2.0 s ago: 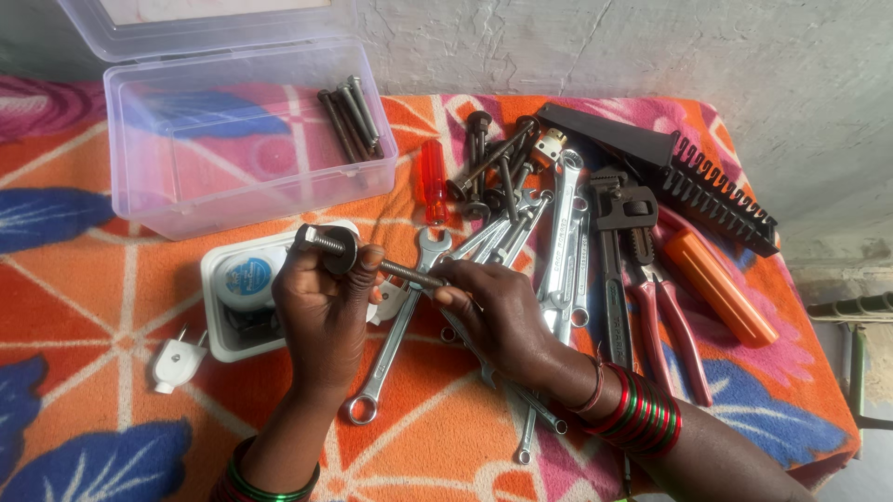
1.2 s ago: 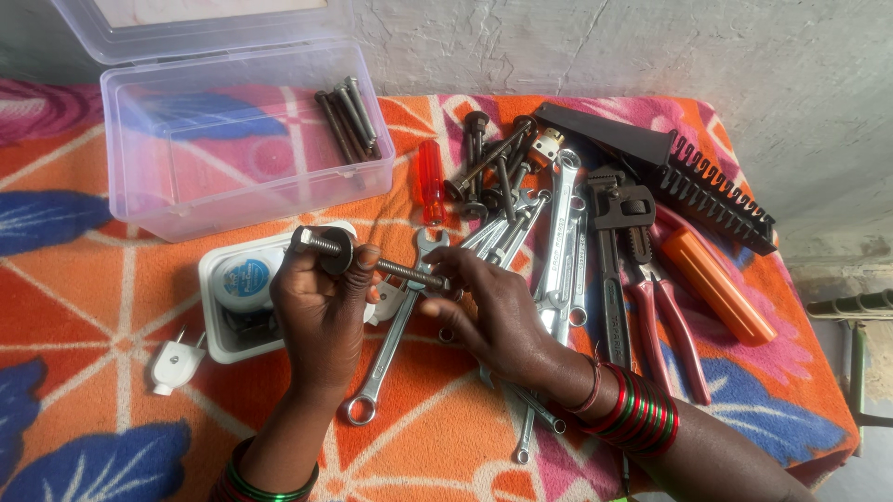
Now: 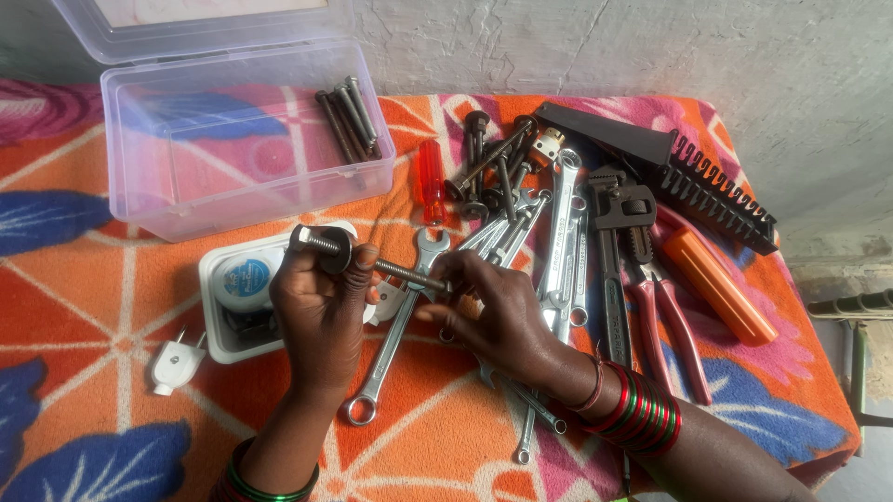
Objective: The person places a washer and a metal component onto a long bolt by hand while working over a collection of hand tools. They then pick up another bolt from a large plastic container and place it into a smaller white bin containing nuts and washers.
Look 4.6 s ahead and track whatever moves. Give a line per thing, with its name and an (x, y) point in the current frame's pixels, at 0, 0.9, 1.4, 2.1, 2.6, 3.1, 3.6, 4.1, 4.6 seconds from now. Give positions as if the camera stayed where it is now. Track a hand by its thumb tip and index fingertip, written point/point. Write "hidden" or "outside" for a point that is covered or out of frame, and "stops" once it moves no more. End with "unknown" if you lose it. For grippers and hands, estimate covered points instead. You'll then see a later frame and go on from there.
long hex-head bolt: (373, 262) (371, 262) (369, 262) (369, 261) (367, 260) (360, 261) (347, 259) (302, 234) (265, 222)
large dark washer: (336, 251) (334, 250) (331, 249) (330, 248) (325, 249) (315, 250) (303, 248) (254, 225) (206, 219)
left hand: (372, 254)/(359, 252) (369, 252)/(358, 250) (369, 252)/(358, 252) (364, 251)/(356, 252) (359, 250)/(356, 250) (350, 249)/(347, 251) (335, 245)/(336, 249) (272, 214)/(290, 230) (212, 203)/(254, 217)
right hand: (421, 311)/(435, 279) (427, 298)/(434, 278) (425, 304)/(441, 272) (430, 299)/(436, 275) (435, 299)/(437, 280) (465, 281)/(456, 276) (510, 376)/(491, 353) (508, 358)/(503, 353) (373, 289)/(373, 275)

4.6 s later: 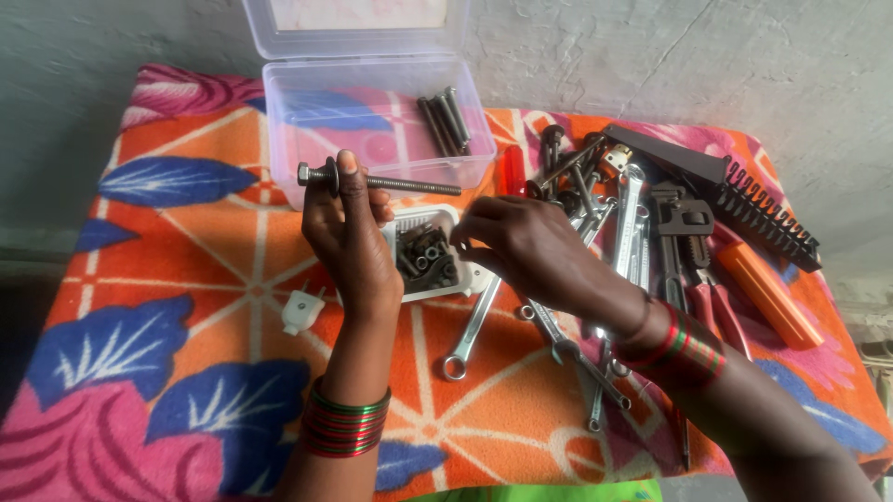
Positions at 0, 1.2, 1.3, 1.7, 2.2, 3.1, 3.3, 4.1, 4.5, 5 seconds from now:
long hex-head bolt: (380, 183) (471, 239) (478, 237) (485, 232) (496, 223) (494, 199) (527, 207) (583, 207) (576, 214) (571, 216)
large dark washer: (332, 176) (435, 217) (449, 212) (473, 198) (506, 224) hidden hidden hidden hidden hidden
left hand: (345, 160)/(366, 179) (465, 219)/(463, 225) (476, 221)/(472, 218) (465, 206)/(475, 215) (511, 230)/(507, 214) (522, 236)/(522, 236) (528, 250)/(529, 252) (464, 231)/(471, 212) (426, 258)/(427, 253) (412, 256)/(419, 251)
right hand: (461, 254)/(461, 241) (521, 282)/(513, 259) (517, 286)/(510, 265) (510, 292)/(505, 279) (521, 287)/(514, 271) (535, 279)/(540, 261) (564, 253)/(542, 229) (601, 207)/(577, 212) (591, 210)/(566, 215) (581, 219)/(555, 222)

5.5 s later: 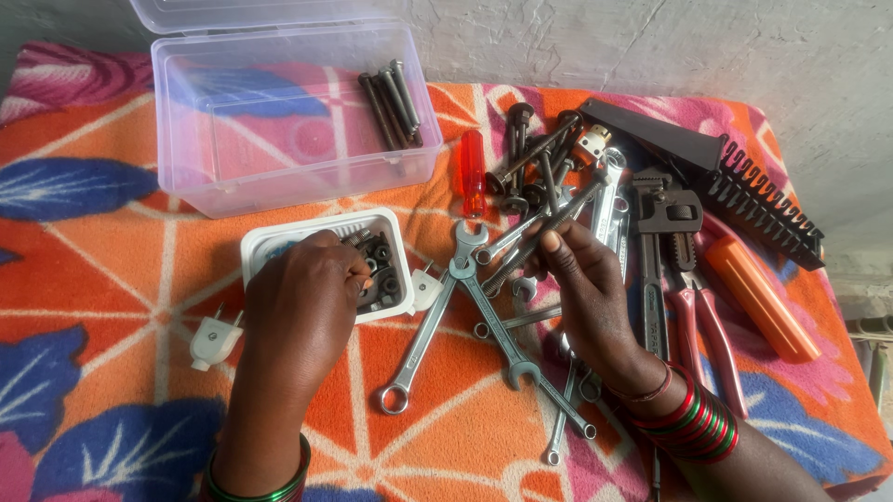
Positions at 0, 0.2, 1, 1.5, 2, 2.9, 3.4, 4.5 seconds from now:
long hex-head bolt: (543, 234) (540, 237) (534, 240) (528, 249) (475, 211) (364, 99) (369, 104) (392, 108)
left hand: (350, 274)/(358, 272) (354, 266)/(355, 263) (350, 272)/(342, 267) (494, 292)/(478, 274) (471, 270)/(457, 272) (368, 123)/(348, 126) (377, 150)/(356, 109) (385, 106)/(364, 108)
right hand: (551, 240)/(526, 243) (548, 242)/(524, 244) (539, 247)/(517, 253) (516, 270)/(502, 271) (489, 281)/(479, 261) (463, 323)/(453, 315) (468, 326)/(456, 318) (471, 331)/(459, 323)

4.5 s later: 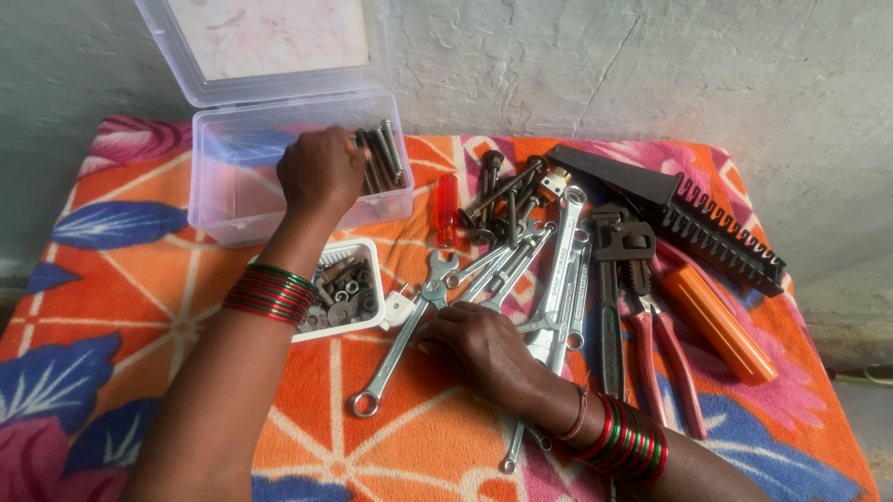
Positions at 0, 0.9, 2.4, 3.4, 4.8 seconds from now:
dark bolt with washer and nut: (512, 215) (512, 215) (512, 215) (512, 205) (488, 215)
long rusty bolt with washer: (502, 190) (502, 190) (502, 190) (488, 179) (408, 255)
left hand: (369, 157)/(352, 159) (480, 249)/(478, 236) (499, 285)/(495, 269) (500, 293)/(497, 272) (469, 266)/(462, 251)
right hand: (429, 346)/(419, 340) (461, 294)/(461, 293) (508, 248)/(510, 230) (511, 253)/(523, 213) (485, 276)/(487, 242)

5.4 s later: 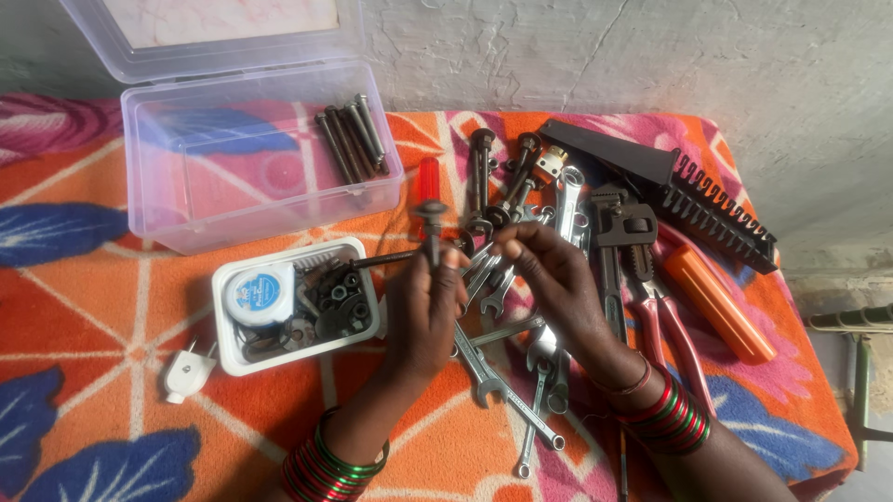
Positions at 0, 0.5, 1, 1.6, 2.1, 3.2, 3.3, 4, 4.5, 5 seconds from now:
dark bolt with washer and nut: (433, 247) (494, 268) (512, 256) (491, 252) (486, 249) (501, 256) (503, 257) (500, 253) (507, 261) (491, 255)
left hand: (454, 255)/(468, 264) (499, 282)/(507, 300) (499, 282)/(507, 302) (490, 275)/(494, 291) (484, 272)/(496, 277) (494, 278)/(498, 293) (493, 278)/(500, 287) (493, 276)/(498, 292) (495, 280)/(500, 292) (487, 274)/(496, 284)
right hand: (510, 252)/(497, 242) (510, 258)/(471, 259) (530, 250)/(507, 240) (526, 246)/(491, 233) (526, 248)/(498, 233) (515, 252)/(493, 234) (513, 250)/(499, 225) (514, 249)/(491, 239) (507, 252)/(492, 237) (511, 248)/(501, 240)

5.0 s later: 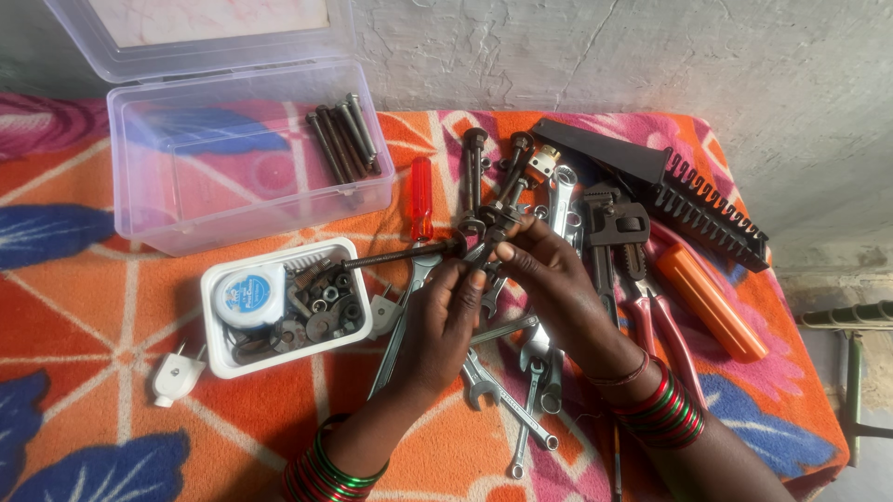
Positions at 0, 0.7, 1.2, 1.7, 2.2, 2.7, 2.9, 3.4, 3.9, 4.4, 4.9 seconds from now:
left hand: (479, 273)/(489, 284) (474, 270)/(484, 297) (464, 270)/(481, 300) (467, 272)/(484, 290) (463, 269)/(481, 294) (465, 271)/(481, 294) (461, 269)/(481, 291) (462, 267)/(488, 279) (464, 269)/(481, 296) stops
right hand: (503, 247)/(494, 239) (508, 243)/(476, 232) (499, 246)/(485, 247) (501, 251)/(485, 236) (502, 257)/(483, 233) (503, 255)/(483, 233) (521, 238)/(477, 232) (505, 251)/(498, 249) (506, 243)/(480, 249) (507, 252)/(478, 248) (524, 239)/(477, 236)

